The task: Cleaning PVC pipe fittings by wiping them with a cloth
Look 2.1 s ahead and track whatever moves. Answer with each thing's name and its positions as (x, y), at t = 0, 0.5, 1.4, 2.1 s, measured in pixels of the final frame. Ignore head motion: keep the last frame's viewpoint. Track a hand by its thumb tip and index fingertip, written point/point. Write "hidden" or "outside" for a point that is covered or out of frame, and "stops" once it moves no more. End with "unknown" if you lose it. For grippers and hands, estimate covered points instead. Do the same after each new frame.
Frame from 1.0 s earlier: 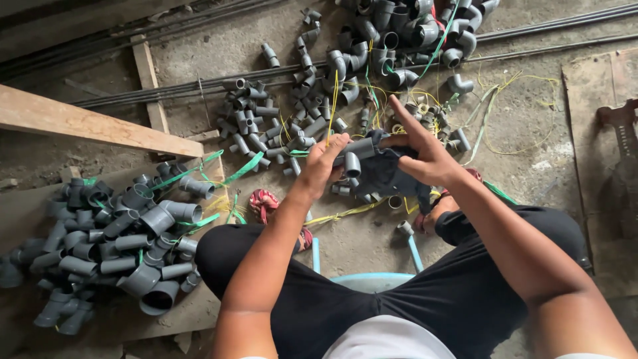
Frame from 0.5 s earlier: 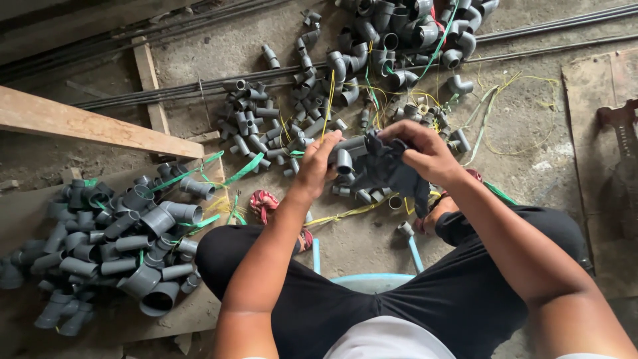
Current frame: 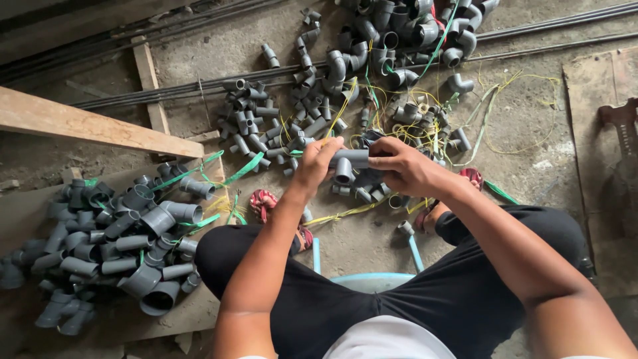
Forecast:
gray PVC tee fitting: (350, 162) (356, 156) (350, 148) (344, 135)
dark cloth: (384, 172) (385, 192) (371, 164) (398, 127)
left hand: (347, 139)/(349, 153) (356, 152)/(352, 143) (358, 150)/(351, 129) (330, 129)/(338, 121)
right hand: (384, 173)/(363, 166) (388, 169)/(372, 160) (373, 168)/(357, 141) (405, 136)/(398, 107)

